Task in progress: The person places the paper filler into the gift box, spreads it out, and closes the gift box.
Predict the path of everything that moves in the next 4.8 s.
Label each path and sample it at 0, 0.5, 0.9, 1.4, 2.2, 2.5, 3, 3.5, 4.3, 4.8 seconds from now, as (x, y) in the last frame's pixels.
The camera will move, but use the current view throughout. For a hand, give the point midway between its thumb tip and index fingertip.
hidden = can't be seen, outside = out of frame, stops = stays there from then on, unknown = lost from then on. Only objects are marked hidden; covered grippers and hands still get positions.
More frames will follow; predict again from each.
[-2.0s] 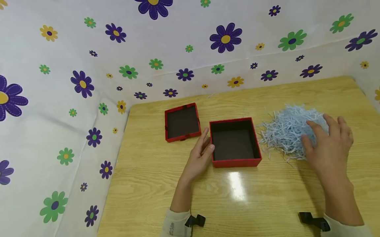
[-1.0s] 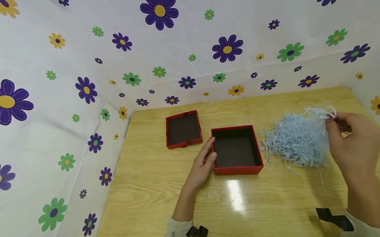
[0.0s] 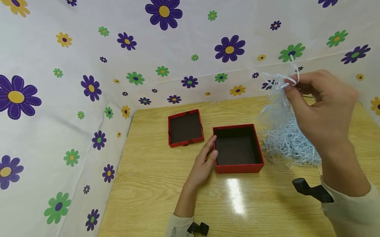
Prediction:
clump of blue shredded paper: (280, 99) (237, 121) (235, 138) (234, 150) (237, 153) stops
clump of blue shredded paper: hidden hidden hidden hidden hidden (306, 135) (311, 130) (313, 119) (290, 96) (258, 114)
right hand: (286, 83) (243, 100) (238, 125) (235, 145) (296, 134) (301, 135) (315, 125) (324, 108) (303, 75) unknown

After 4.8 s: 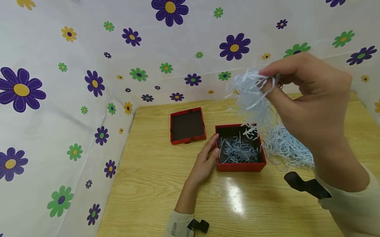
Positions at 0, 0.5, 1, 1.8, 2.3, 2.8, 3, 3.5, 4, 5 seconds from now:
clump of blue shredded paper: (263, 112) (236, 126) (237, 141) (239, 143) hidden hidden hidden hidden hidden hidden
clump of blue shredded paper: hidden hidden hidden hidden (299, 134) (309, 126) (313, 121) (318, 110) (310, 92) (235, 132)

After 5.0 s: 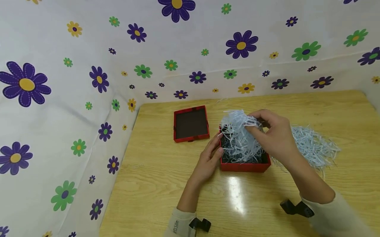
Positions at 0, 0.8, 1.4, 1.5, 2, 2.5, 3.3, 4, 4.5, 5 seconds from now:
clump of blue shredded paper: (240, 132) (237, 144) (243, 145) (243, 145) (243, 145) (243, 145) (243, 145) hidden hidden hidden
clump of blue shredded paper: (308, 146) (308, 146) (308, 146) (308, 146) (295, 144) (298, 143) (286, 114) (245, 116) (240, 140) (242, 142)
right hand: (246, 123) (237, 143) (274, 134) (285, 132) (289, 136) (302, 129) (296, 98) (253, 103) (242, 134) (245, 134)

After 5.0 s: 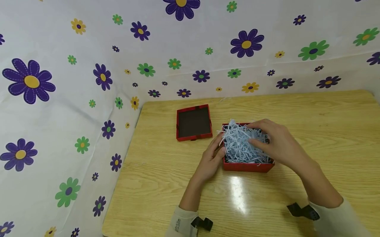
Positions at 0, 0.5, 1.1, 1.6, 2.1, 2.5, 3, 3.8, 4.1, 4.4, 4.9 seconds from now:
right hand: (249, 134) (283, 133) (268, 134) (271, 120) (235, 135) (233, 145) (255, 128) (269, 129) (261, 120) (251, 127) (233, 143)

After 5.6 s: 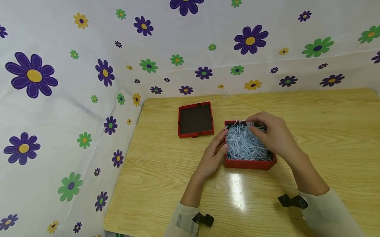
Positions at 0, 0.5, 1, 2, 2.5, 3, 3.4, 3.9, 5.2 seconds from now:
clump of blue shredded paper: (247, 143) (246, 144) (246, 144) (246, 143) (242, 143) (239, 143) (243, 143) (242, 143) (249, 142)
left hand: (227, 137) (226, 138) (227, 138) (227, 138) (227, 138) (227, 138) (227, 138) (227, 137) (172, 128)
right hand: (246, 125) (234, 120) (240, 128) (249, 128) (239, 141) (233, 143) (243, 134) (240, 143) (200, 139)

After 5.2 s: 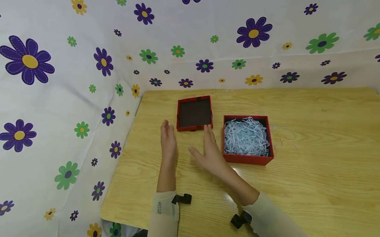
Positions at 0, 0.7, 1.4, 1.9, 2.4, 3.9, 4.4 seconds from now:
red gift box lid: (195, 113) (193, 114) (204, 101) (241, 97) (252, 95) (252, 104) (254, 103)
left hand: (171, 122) (178, 123) (186, 115) (220, 109) (228, 108) (225, 110) (219, 103)
right hand: (199, 134) (204, 128) (218, 121) (254, 114) (268, 108) (272, 109) (284, 106)

